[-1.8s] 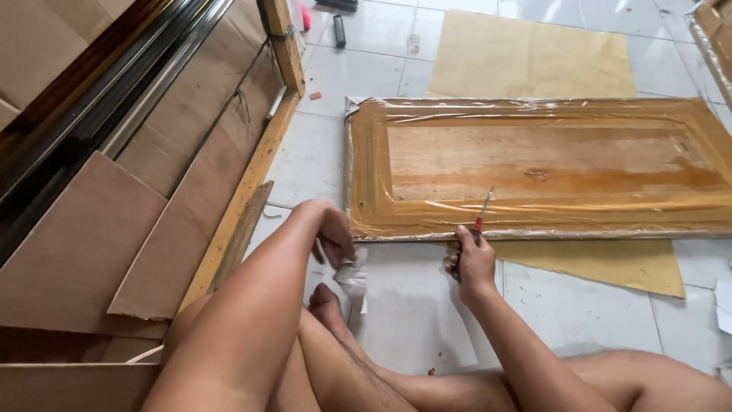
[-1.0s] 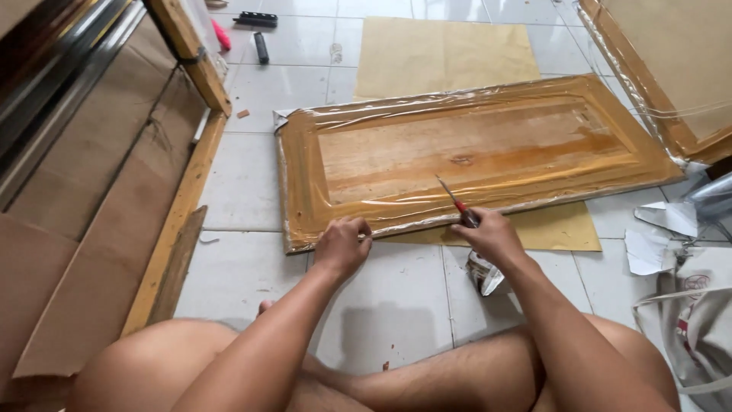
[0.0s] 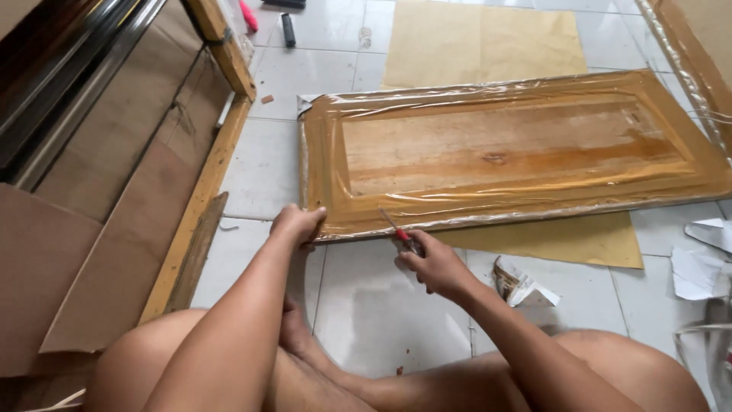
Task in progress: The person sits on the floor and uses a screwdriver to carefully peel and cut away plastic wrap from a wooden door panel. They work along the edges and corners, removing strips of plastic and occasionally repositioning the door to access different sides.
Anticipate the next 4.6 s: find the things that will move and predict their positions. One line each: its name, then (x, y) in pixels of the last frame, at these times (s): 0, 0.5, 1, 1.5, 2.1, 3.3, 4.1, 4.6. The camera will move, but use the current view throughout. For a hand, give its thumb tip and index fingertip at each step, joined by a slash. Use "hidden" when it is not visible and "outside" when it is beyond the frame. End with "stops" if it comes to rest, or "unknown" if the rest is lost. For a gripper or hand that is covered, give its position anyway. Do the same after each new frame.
red-handled screwdriver: (401, 235) (369, 246) (363, 241) (368, 240) (363, 238) (338, 227) (330, 234) (328, 238)
plastic-wrapped wooden door panel: (503, 151) (500, 143) (505, 136) (502, 136) (505, 137) (490, 149) (488, 152) (486, 157)
left hand: (335, 216)/(311, 222) (308, 163)/(323, 181) (292, 162)/(322, 161) (294, 163)/(320, 160) (296, 165)/(323, 164) (288, 183)/(298, 207) (287, 217)/(297, 218) (294, 223)/(286, 232)
right hand: (401, 254)/(403, 238) (370, 264)/(365, 233) (369, 253)/(362, 232) (377, 248)/(369, 233) (373, 247)/(361, 235) (336, 242)/(336, 231) (335, 247)/(346, 244) (334, 249)/(346, 246)

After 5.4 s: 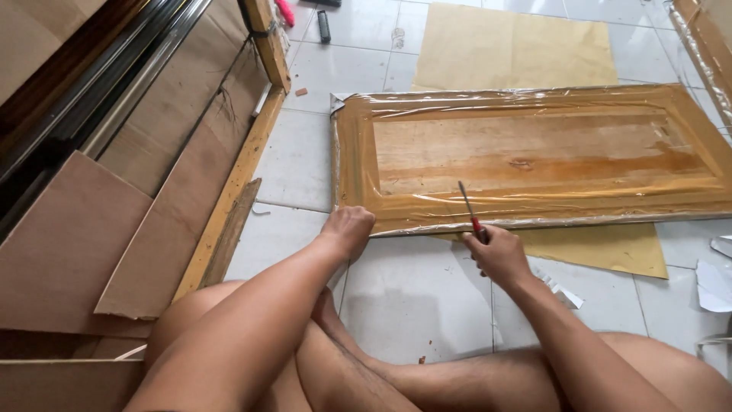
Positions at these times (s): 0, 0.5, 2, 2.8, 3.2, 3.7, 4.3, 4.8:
red-handled screwdriver: (476, 224) (474, 216) (418, 257) (421, 255) (412, 244) (464, 225) (455, 225) (455, 214)
left hand: (356, 233)/(361, 233) (365, 238)/(366, 231) (391, 229)/(384, 223) (389, 227)/(383, 220) (391, 228)/(383, 220) (399, 225)/(399, 224) (403, 226)/(396, 223) (407, 237)/(407, 224)
right hand: (464, 238)/(476, 254) (464, 228)/(471, 245) (419, 275)/(418, 258) (424, 270)/(425, 254) (412, 256)/(415, 245) (450, 223)/(448, 234) (440, 226)/(439, 235) (437, 219)/(441, 225)

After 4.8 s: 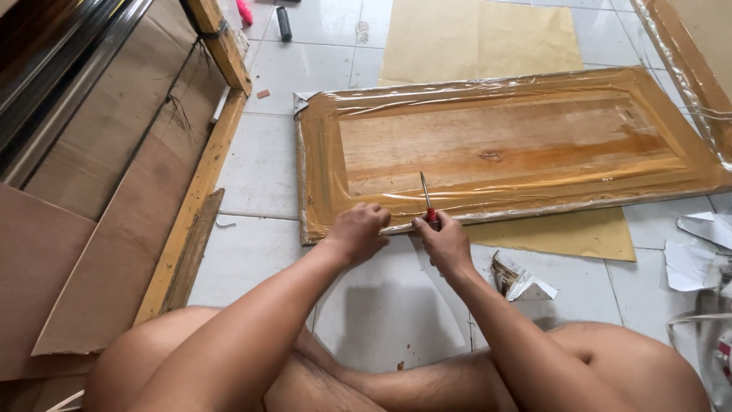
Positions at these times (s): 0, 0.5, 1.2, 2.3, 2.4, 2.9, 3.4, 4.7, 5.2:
red-handled screwdriver: (431, 214) (440, 211) (432, 211) (415, 224) (417, 225) (403, 233) (409, 226) (407, 231) (414, 226)
plastic-wrapped wooden door panel: (496, 149) (486, 153) (485, 154) (478, 161) stops
left hand: (385, 241)/(384, 227) (357, 242)/(362, 241) (383, 254)/(377, 240) (372, 249)/(367, 242) stops
right hand: (413, 221)/(418, 226) (426, 221)/(427, 222) (435, 223)/(429, 211) (415, 239)/(417, 236) (417, 240)/(421, 239) (402, 247)/(406, 236) (411, 239)/(414, 232) (406, 242)/(415, 241) (411, 234)/(422, 238)

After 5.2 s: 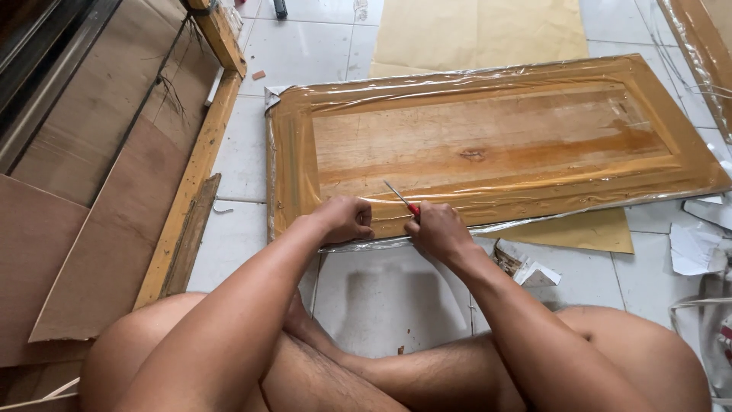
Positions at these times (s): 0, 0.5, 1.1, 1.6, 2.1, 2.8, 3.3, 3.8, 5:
left hand: (372, 235)/(367, 229) (372, 235)/(367, 228) (371, 234)/(367, 227) (372, 234)/(367, 228) (373, 235)/(369, 228) (374, 235)/(368, 228) (372, 235)/(367, 228) (374, 235)/(369, 228) (373, 233)/(381, 223)
right hand: (411, 219)/(422, 223) (412, 225)/(424, 227) (410, 228)/(420, 227) (407, 219)/(420, 224) (410, 223)/(421, 227) (415, 222)/(426, 226) (413, 220)/(424, 226) (412, 225)/(426, 228) (397, 225)/(409, 230)

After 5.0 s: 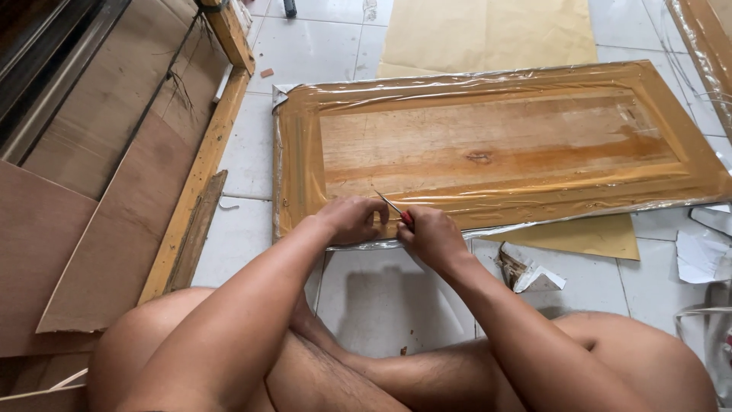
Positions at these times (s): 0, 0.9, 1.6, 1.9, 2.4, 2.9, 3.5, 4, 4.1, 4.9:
red-handled screwdriver: (406, 219) (407, 219) (405, 218) (424, 196) (417, 207) (469, 182) (487, 199) (496, 193) (515, 194) (420, 196)
plastic-wrapped wooden door panel: (486, 149) (487, 148) (486, 147) (486, 148) (485, 146) (487, 150) (450, 143) stops
left hand: (377, 233)/(384, 223) (384, 230)/(385, 230) (389, 231)/(383, 224) (388, 232)/(384, 224) (392, 215)/(388, 209) (389, 244)/(406, 211) (343, 218)/(356, 182) (407, 241)/(407, 233) (385, 229)/(392, 185) (332, 217)/(340, 200)
right hand: (401, 225)/(413, 231) (402, 223)/(413, 230) (403, 220)/(414, 229) (415, 201)/(418, 207) (409, 212)/(416, 220) (452, 184)/(448, 188) (491, 213)/(489, 204) (494, 209)/(495, 205) (508, 210)/(512, 208) (406, 215)/(405, 202)

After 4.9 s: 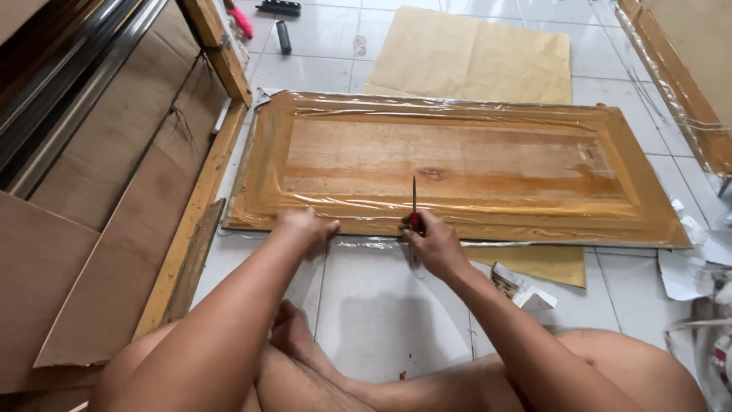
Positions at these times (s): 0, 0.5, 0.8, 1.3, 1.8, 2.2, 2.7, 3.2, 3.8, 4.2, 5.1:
red-handled screwdriver: (414, 219) (367, 194) (366, 199) (368, 190) (560, 270) (496, 264) (486, 236) (597, 219) (509, 200) (495, 207) (498, 201)
left hand: (329, 240)/(337, 224) (323, 253)/(342, 227) (324, 248)/(339, 227) (320, 255)/(339, 221) (364, 278)/(360, 241) (436, 308)/(445, 261) (426, 269)/(407, 229) (535, 302)/(517, 257) (471, 275)/(465, 238) stops
right hand: (401, 237)/(400, 225) (354, 206)/(360, 198) (347, 208)/(359, 200) (350, 203)/(360, 193) (537, 285)/(544, 276) (489, 281)/(488, 268) (495, 255)/(483, 242) (584, 231)/(577, 221) (485, 202)/(490, 199) (475, 212)/(481, 209) (483, 209)/(489, 206)

